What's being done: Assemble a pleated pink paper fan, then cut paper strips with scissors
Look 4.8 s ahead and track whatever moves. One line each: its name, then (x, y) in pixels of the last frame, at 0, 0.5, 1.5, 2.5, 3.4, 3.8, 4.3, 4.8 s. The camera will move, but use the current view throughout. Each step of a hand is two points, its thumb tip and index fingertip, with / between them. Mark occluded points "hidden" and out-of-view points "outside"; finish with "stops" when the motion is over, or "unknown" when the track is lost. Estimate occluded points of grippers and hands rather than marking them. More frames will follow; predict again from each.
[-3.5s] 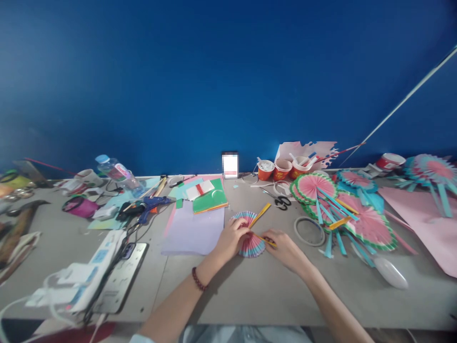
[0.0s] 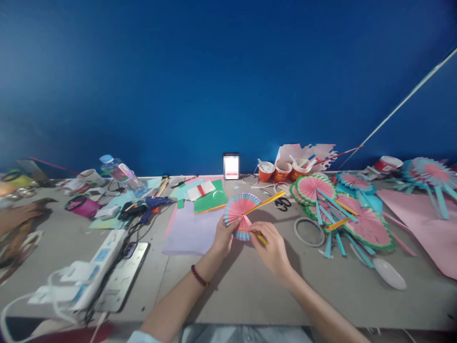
pink and blue pleated paper fan with yellow handles: (242, 215) (235, 211) (243, 208) (252, 211) (242, 220) stops
left hand: (242, 219)/(237, 214) (233, 214)/(232, 209) (245, 224)/(245, 220) (253, 232)/(245, 230) (250, 226)/(244, 223) stops
right hand: (253, 232)/(250, 233) (263, 240)/(261, 240) (246, 231)/(250, 218) (255, 225)/(262, 218) (257, 221)/(259, 222) (245, 226)/(247, 229) stops

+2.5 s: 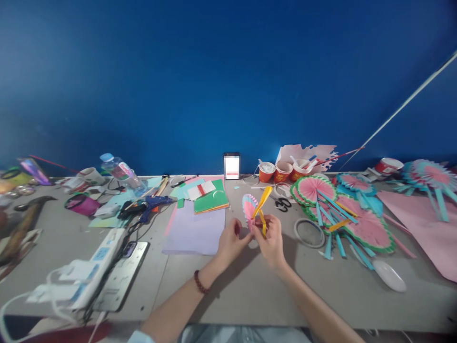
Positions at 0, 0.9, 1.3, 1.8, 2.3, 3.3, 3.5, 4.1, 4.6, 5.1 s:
pink and blue pleated paper fan with yellow handles: (252, 212) (243, 220) (243, 219) (242, 219) (242, 218) (241, 220) (241, 221) (241, 221) (243, 222) (239, 217)
left hand: (253, 232)/(245, 231) (250, 226)/(244, 223) (249, 226)/(240, 223) (249, 226)/(242, 224) (249, 226)/(242, 225) (243, 221)/(243, 224) (240, 219)/(240, 224) (241, 219)/(241, 224) (243, 222)/(244, 225) (239, 218)/(241, 225)
right hand: (255, 225)/(262, 218) (258, 222)/(260, 222) (246, 226)/(247, 229) (247, 224)/(247, 229) (246, 223)/(247, 230) (245, 225)/(246, 230) (244, 227)/(243, 227) (245, 227)/(250, 229) stops

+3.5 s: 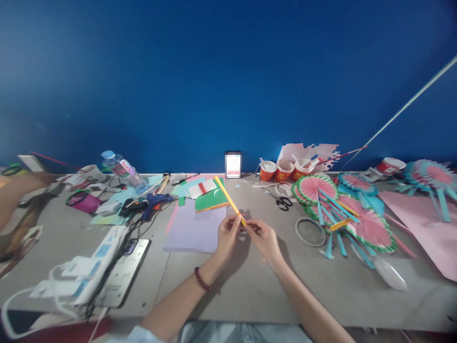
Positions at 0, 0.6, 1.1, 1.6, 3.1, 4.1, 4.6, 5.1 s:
pink and blue pleated paper fan with yellow handles: (242, 219) (242, 220) (244, 220) (240, 215) (238, 210) (237, 212) (242, 215) (238, 213)
left hand: (241, 217)/(242, 223) (242, 217)/(243, 222) (245, 220)/(245, 223) (241, 217)/(242, 223) (245, 220)/(243, 222) (237, 213)/(226, 204) (241, 217)/(237, 209) (235, 214)/(224, 200)
right hand: (245, 225)/(244, 225) (247, 225)/(251, 227) (248, 225)/(254, 231) (248, 226)/(252, 229) (251, 228)/(250, 229) (248, 228)/(248, 230) (253, 222)/(249, 226) (250, 232)/(245, 219)

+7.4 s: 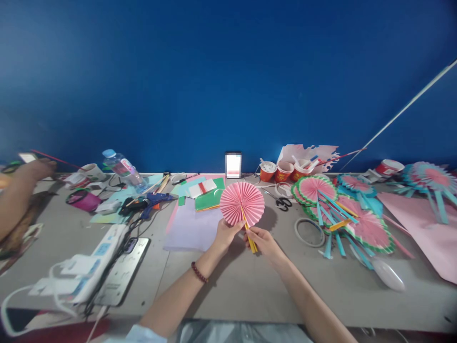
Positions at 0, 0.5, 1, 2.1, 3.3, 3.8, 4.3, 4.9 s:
pink and blue pleated paper fan with yellow handles: (241, 206) (239, 210) (237, 207) (240, 205) (235, 213) (235, 213) (232, 213) (239, 205)
left hand: (245, 221)/(242, 223) (240, 217)/(238, 209) (223, 208)/(232, 205) (233, 212)/(234, 207) (220, 203)/(218, 198) (219, 202)/(215, 208) unknown
right hand: (246, 229)/(245, 239) (256, 224)/(251, 219) (261, 225)/(252, 218) (259, 222)/(256, 219) (261, 224)/(253, 220) (261, 224)/(252, 220) (257, 226)/(248, 221) (257, 225)/(250, 221)

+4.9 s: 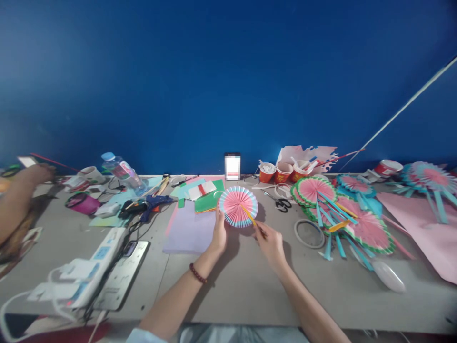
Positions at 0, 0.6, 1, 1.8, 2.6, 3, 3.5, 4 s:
pink and blue pleated paper fan with yellow handles: (239, 207) (239, 204) (235, 204) (248, 203) (250, 226) (259, 242) stops
left hand: (223, 210)/(222, 201) (229, 211)/(230, 205) (246, 224)/(245, 220) (235, 220)/(235, 222) (232, 219)/(237, 218) (240, 238)/(250, 229) (255, 242)/(260, 240) (252, 237)/(259, 244)
right hand: (256, 227)/(250, 222) (253, 224)/(253, 220) (248, 229)/(249, 226) (281, 212)/(281, 212) (284, 213)/(292, 214) (285, 213)/(293, 207) (277, 214)/(274, 211) (270, 220)/(259, 213)

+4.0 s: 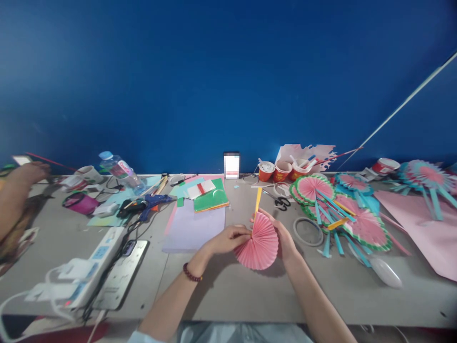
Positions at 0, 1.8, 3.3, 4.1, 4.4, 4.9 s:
pink and blue pleated paper fan with yellow handles: (257, 241) (240, 231) (257, 227) (259, 229) stops
left hand: (252, 235)/(258, 242) (242, 218)/(249, 216) (250, 226)/(254, 225) (249, 225)/(256, 228) stops
right hand: (270, 218)/(259, 212) (239, 240)/(237, 223) (256, 231)/(256, 221) (252, 234)/(250, 227) (251, 235)/(251, 227) (248, 237)/(249, 224)

